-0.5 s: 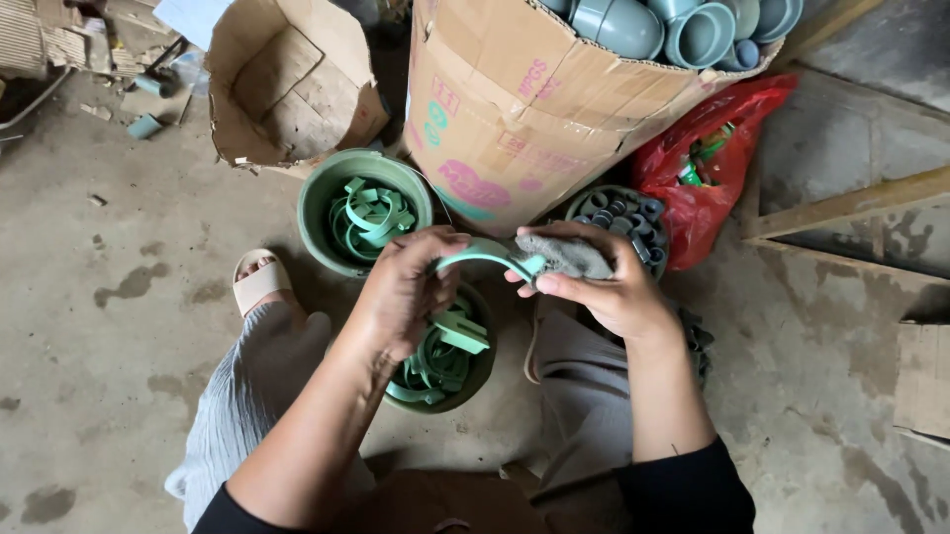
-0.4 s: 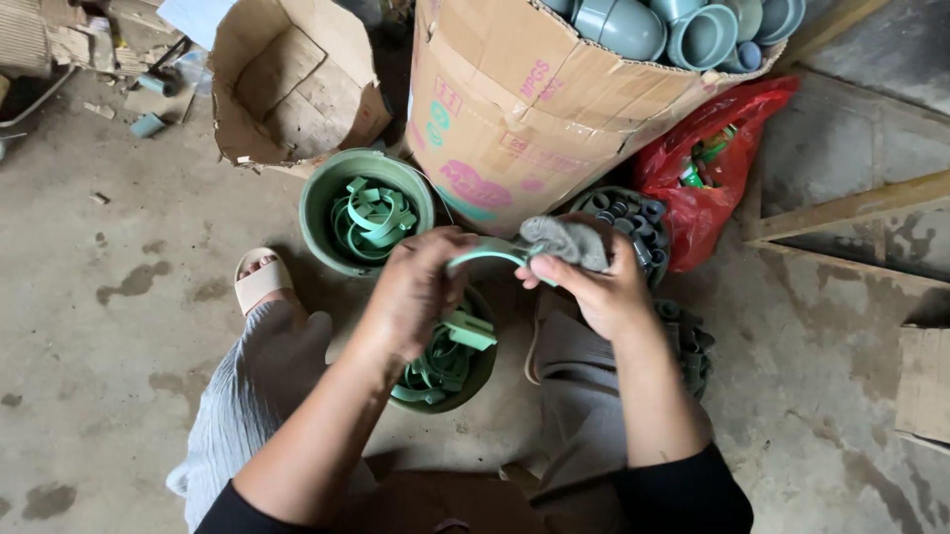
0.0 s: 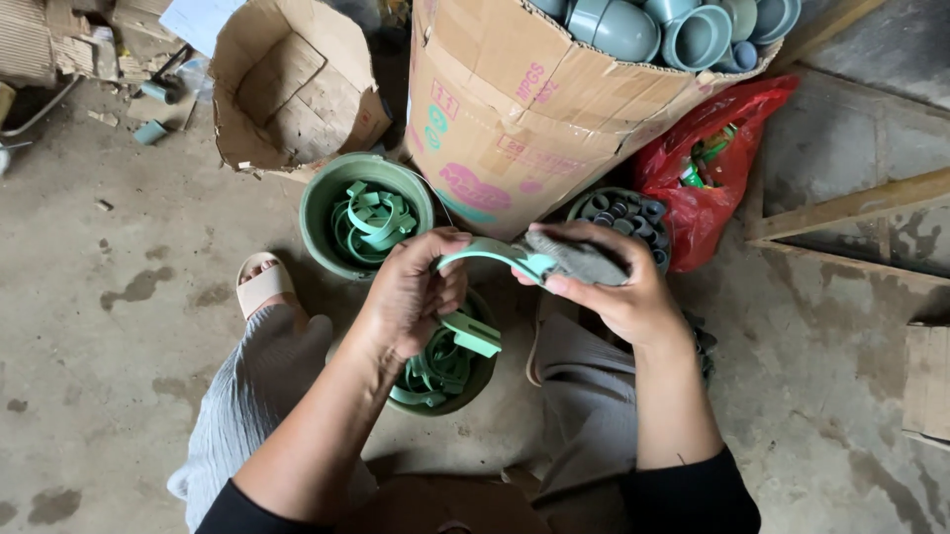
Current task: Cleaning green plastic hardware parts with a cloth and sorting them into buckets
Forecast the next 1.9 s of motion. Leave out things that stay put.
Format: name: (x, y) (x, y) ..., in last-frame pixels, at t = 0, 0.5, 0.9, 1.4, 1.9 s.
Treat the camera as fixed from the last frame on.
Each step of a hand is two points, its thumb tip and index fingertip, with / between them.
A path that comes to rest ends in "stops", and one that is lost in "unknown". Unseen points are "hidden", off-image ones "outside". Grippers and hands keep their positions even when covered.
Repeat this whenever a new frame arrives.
curved green plastic clamp: (487, 252) (517, 295) (537, 283) (524, 268) (480, 223)
grey cleaning cloth: (579, 258) (568, 242) (612, 234) (553, 254) (481, 300)
left hand: (471, 236)/(447, 264) (517, 292)/(499, 308) (523, 307)/(507, 319) (502, 270)/(508, 301) (471, 228)/(500, 220)
right hand: (550, 290)/(549, 242) (562, 254)/(540, 252) (601, 227)/(585, 217) (541, 260)/(548, 227) (483, 306)/(466, 281)

